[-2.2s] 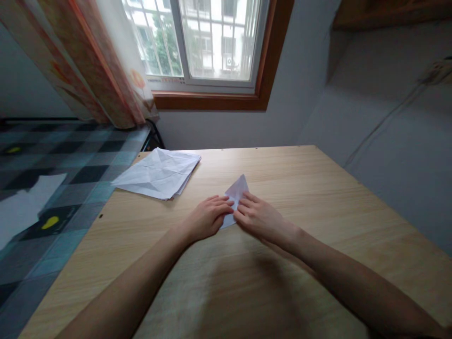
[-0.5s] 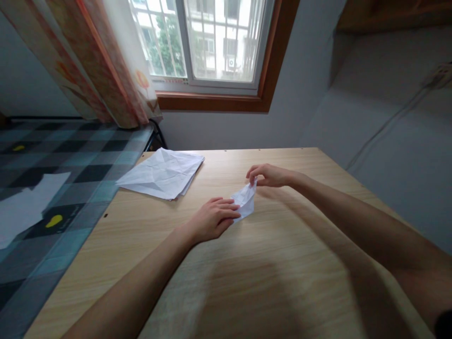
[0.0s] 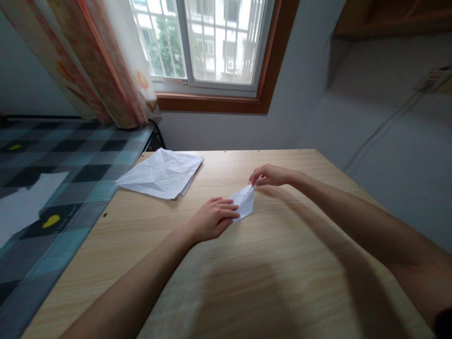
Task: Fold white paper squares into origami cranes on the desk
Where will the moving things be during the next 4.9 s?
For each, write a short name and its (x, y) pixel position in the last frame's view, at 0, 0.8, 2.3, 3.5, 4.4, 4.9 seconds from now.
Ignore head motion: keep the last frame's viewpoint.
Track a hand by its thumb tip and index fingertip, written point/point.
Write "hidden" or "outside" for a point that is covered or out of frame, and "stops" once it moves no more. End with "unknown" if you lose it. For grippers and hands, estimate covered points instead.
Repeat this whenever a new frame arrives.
white folded origami paper: (243, 202) (244, 203) (236, 199) (239, 205) (236, 204) (234, 206)
left hand: (232, 221)/(241, 219) (232, 221)/(241, 218) (236, 221)/(231, 191) (236, 228)/(238, 208) (228, 207)/(227, 210) (228, 207)/(226, 211)
right hand: (257, 185)/(253, 188) (255, 187)/(253, 187) (247, 201)/(243, 193) (245, 209)/(245, 196) (245, 210)/(247, 214) (243, 219)/(242, 218)

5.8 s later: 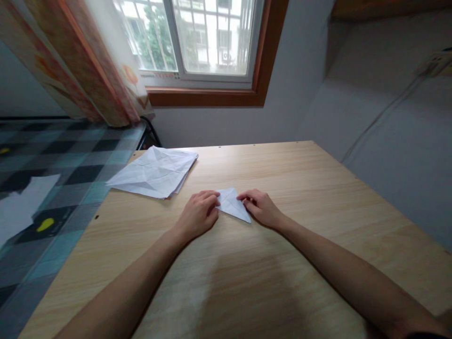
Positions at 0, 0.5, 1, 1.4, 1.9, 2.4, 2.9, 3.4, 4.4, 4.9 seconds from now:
white folded origami paper: (231, 203) (234, 214) (232, 212) (231, 211) (232, 208) (228, 206) stops
left hand: (214, 211)/(219, 210) (227, 222)/(224, 214) (221, 207)/(218, 210) (220, 207)/(217, 205) (222, 205)/(218, 198) (216, 203)/(222, 198) (224, 209)/(221, 208) (219, 207)/(220, 201) (223, 212)/(227, 211) (225, 209)/(225, 209)
right hand: (245, 201)/(237, 201) (242, 208)/(236, 208) (239, 204)/(241, 208) (236, 208)/(237, 198) (241, 200)/(242, 198) (244, 205)/(236, 208) (237, 203)/(240, 201) (243, 202)/(239, 201) (233, 217)/(234, 218) (237, 206)/(236, 208)

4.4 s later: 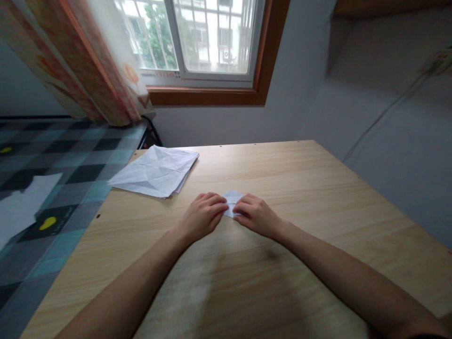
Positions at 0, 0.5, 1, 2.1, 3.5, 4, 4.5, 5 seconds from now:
left hand: (224, 211)/(228, 210) (226, 209)/(226, 208) (229, 215)/(233, 209) (231, 217)/(234, 216) (224, 203)/(223, 194) (223, 215)/(230, 209) (228, 211)/(223, 213) (226, 215)/(233, 212)
right hand: (234, 217)/(235, 217) (238, 206)/(237, 207) (236, 204)/(234, 193) (242, 207)/(236, 196) (240, 199)/(239, 201) (242, 211)/(239, 213) (236, 208)/(239, 210) (245, 208)/(245, 213)

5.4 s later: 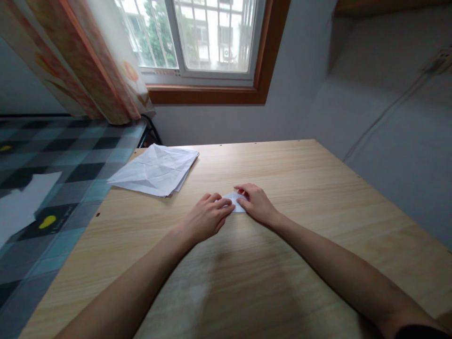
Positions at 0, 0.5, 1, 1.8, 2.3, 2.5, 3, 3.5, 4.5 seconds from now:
left hand: (226, 215)/(235, 210) (225, 209)/(224, 211) (229, 210)/(224, 205) (229, 198)/(223, 193) (229, 199)/(222, 193) (228, 199)/(220, 192) (227, 200)/(224, 197) (229, 201)/(224, 202) (229, 201)/(227, 198)
right hand: (239, 199)/(233, 192) (241, 205)/(237, 209) (235, 205)/(234, 199) (228, 198)/(235, 190) (230, 198)/(236, 200) (232, 197)/(239, 190) (232, 198)/(238, 197) (231, 199)/(236, 197) (236, 196)/(240, 191)

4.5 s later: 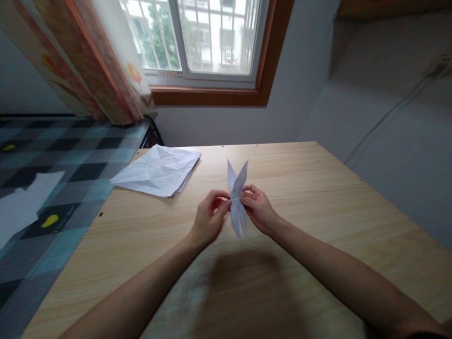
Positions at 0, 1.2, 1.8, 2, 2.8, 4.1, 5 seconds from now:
white folded origami paper: (237, 199) (228, 194) (221, 194) (220, 192) (224, 199) (233, 206) (233, 208)
right hand: (239, 197)/(243, 192) (233, 203)/(234, 200) (231, 211)/(225, 205) (229, 212)/(224, 204) (237, 200)/(237, 192) (239, 203)/(234, 197) (234, 203)/(239, 198)

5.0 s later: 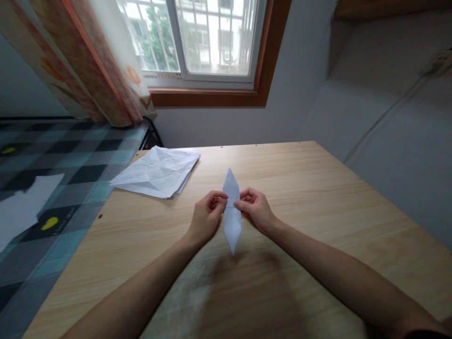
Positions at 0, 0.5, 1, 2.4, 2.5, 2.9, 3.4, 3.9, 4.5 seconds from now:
white folded origami paper: (232, 208) (227, 203) (229, 208) (236, 197) (237, 196) (234, 194) (235, 193) (234, 194) (232, 197)
left hand: (229, 202)/(227, 200) (230, 201)/(230, 200) (223, 202)/(221, 198) (233, 205)/(225, 201) (236, 210)/(229, 207) (241, 216)/(231, 206) (233, 207)/(224, 203) stops
right hand: (233, 203)/(238, 199) (235, 203)/(230, 200) (231, 209)/(232, 202) (237, 196)/(243, 203) (238, 195)/(243, 200) (230, 209)/(235, 199) (233, 205)/(243, 198) (233, 206)/(240, 199) (239, 201)/(238, 200)

